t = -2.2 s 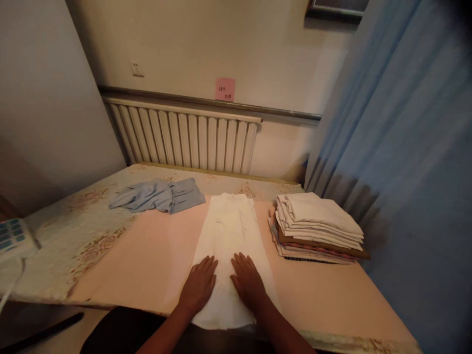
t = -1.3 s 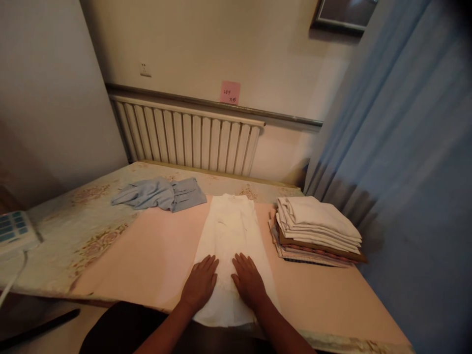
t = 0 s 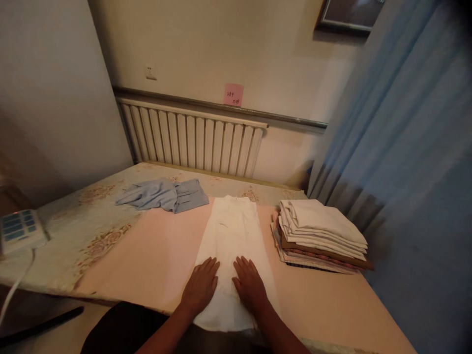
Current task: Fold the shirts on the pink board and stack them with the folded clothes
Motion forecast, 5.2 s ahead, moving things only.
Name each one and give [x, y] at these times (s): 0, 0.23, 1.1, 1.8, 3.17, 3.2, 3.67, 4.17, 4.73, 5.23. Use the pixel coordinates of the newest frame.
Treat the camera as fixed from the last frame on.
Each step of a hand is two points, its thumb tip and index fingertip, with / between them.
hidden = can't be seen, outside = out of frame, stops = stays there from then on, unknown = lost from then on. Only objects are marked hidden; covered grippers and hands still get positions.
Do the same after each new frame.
white shirt: [232, 256] [232, 256] [232, 256] [232, 256] [232, 256] [232, 256] [233, 258] [231, 267] [231, 267] [234, 263]
right hand: [235, 277]/[233, 263] [236, 277]/[233, 263] [236, 277]/[233, 263] [236, 277]/[233, 263] [283, 291]/[281, 288] [283, 292]/[281, 289] [277, 286]/[282, 298] [271, 308]/[270, 311] [269, 282]/[265, 268] [263, 281]/[258, 268]

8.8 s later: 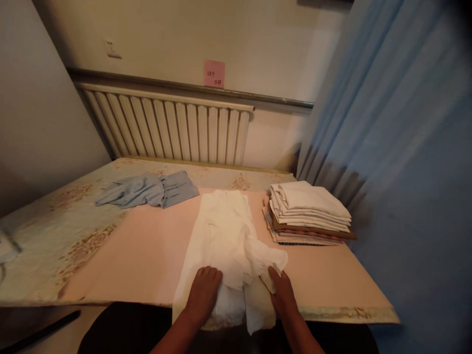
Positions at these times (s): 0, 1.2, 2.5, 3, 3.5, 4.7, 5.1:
left hand: [216, 280]/[218, 282] [196, 277]/[202, 268] [191, 268]/[196, 266] [193, 267]/[198, 264] [203, 261]/[206, 249] [208, 262]/[208, 247] [208, 262]/[208, 247]
right hand: [271, 286]/[267, 267] [283, 265]/[286, 258] [207, 288]/[204, 289] [207, 272]/[203, 263] [205, 281]/[199, 261] [282, 266]/[282, 269] [277, 258]/[274, 252]

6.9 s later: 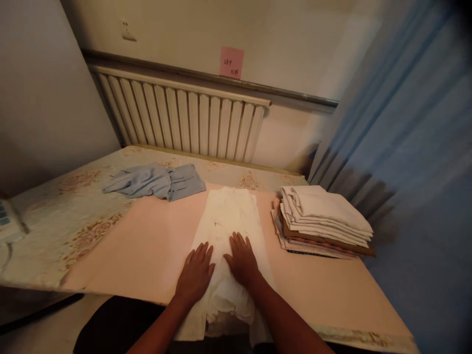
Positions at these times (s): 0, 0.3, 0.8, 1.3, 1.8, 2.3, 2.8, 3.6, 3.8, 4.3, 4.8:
left hand: [211, 264]/[213, 248] [211, 264]/[213, 247] [215, 260]/[217, 243] [221, 246]/[219, 229] [223, 244]/[223, 230] [223, 243]/[223, 230] [222, 244]/[223, 231] [217, 265]/[221, 247] [215, 271]/[220, 254] [177, 298]/[191, 278] [177, 302]/[192, 279]
right hand: [225, 255]/[229, 238] [226, 255]/[229, 238] [225, 259]/[228, 243] [225, 259]/[229, 243] [224, 257]/[229, 240] [226, 246]/[231, 234] [228, 244]/[231, 232] [227, 270]/[228, 253] [227, 289]/[225, 268] [285, 321]/[279, 299] [282, 319]/[273, 293]

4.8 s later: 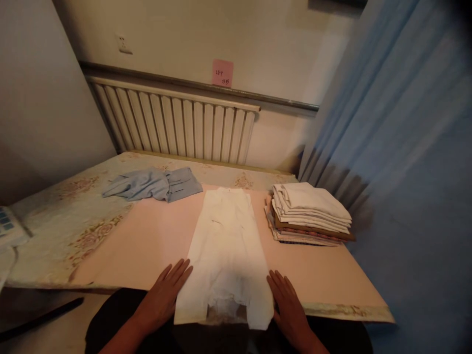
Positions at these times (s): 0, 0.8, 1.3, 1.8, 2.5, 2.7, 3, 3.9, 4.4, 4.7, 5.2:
white shirt: [226, 252] [225, 252] [225, 262] [225, 237] [225, 245] stops
left hand: [180, 291]/[194, 269] [191, 276]/[201, 259] [183, 298]/[198, 281] [198, 244]/[194, 252] [186, 263]/[186, 265] [202, 253]/[202, 243] [236, 257]/[238, 244] [237, 257]/[238, 244] [235, 257]/[238, 245] [232, 259]/[233, 246] [217, 259]/[219, 244]
right hand: [276, 301]/[267, 277] [261, 277]/[249, 266] [263, 301]/[251, 283] [253, 247]/[251, 254] [256, 262]/[254, 265] [256, 260]/[252, 262] [257, 261]/[254, 263] [256, 259]/[252, 249] [241, 260]/[236, 247] stops

